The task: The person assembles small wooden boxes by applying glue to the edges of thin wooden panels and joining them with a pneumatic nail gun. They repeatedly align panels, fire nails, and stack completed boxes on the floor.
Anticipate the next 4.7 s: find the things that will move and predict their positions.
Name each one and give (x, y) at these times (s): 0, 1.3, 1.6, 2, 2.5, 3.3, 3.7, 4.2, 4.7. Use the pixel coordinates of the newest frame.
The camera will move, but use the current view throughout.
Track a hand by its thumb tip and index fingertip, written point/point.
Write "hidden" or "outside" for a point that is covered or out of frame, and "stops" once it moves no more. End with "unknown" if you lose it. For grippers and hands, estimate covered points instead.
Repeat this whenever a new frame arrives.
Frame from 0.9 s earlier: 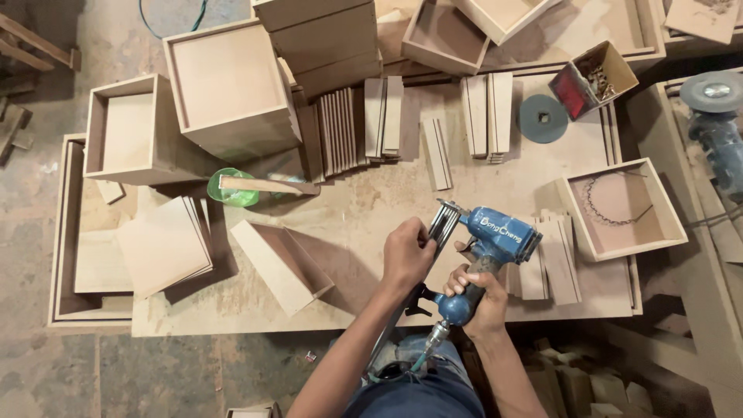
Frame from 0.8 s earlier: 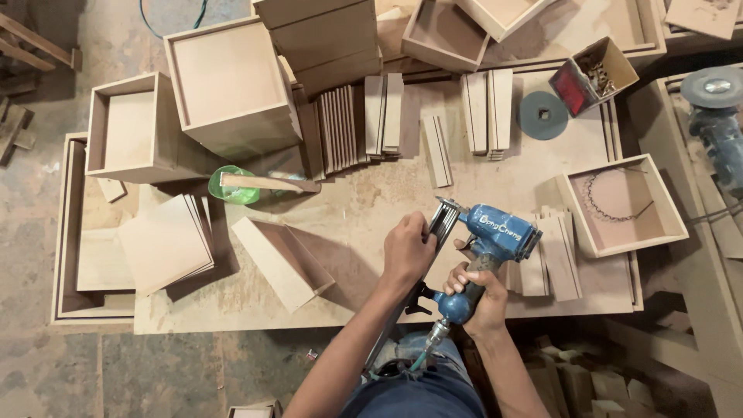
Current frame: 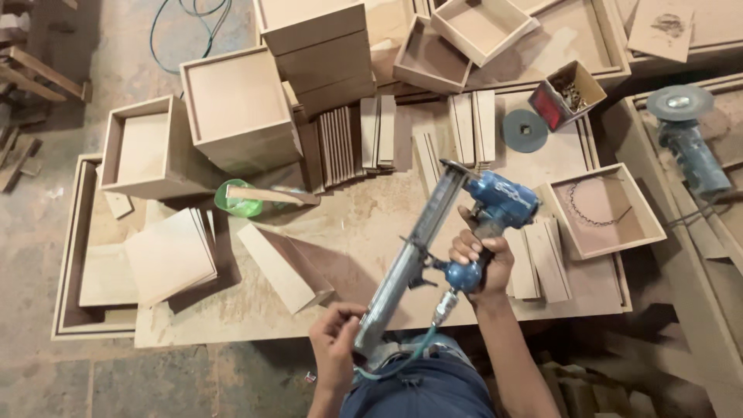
blue pneumatic nail gun: (478, 226) (413, 277) (373, 309) (364, 314) (360, 312) (369, 309) (367, 308) (371, 306) (399, 298)
left hand: (355, 321)/(362, 315) (282, 280)/(285, 276) (282, 296)/(284, 287) stops
right hand: (489, 244)/(460, 212) (406, 308)/(413, 300) (366, 345)/(378, 334) (351, 348)/(361, 342) (346, 347)/(356, 338) (353, 343)/(367, 340) (350, 343)/(364, 340) (351, 342)/(368, 339) (373, 329)/(391, 320)

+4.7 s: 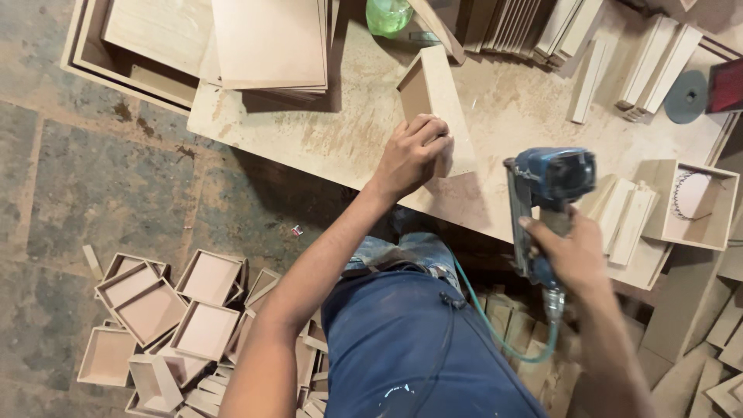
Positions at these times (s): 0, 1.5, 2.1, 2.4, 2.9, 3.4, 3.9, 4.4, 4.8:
blue pneumatic nail gun: (546, 207) (539, 183) (539, 183) (539, 183) (539, 183) (539, 183) (534, 183) (560, 221) (542, 223)
partly assembled wooden box: (438, 110) (456, 164) (450, 138) (450, 138) (448, 138) (451, 138) (450, 140) (448, 136) (443, 135)
left hand: (439, 150)/(448, 140) (436, 155)/(464, 141) (466, 190)/(464, 175) (473, 191)/(472, 185) (472, 194)/(472, 187) (472, 195)/(474, 188) (454, 196)/(470, 190) (446, 192)/(465, 183) (456, 187)/(467, 180)
right hand: (524, 225)/(535, 224) (503, 177)/(495, 159) (485, 186)/(487, 170) (484, 187)/(487, 173) (484, 188)/(485, 176) (490, 193)/(491, 184) (511, 192)/(552, 163) (560, 257)/(551, 239) (544, 259)/(551, 255)

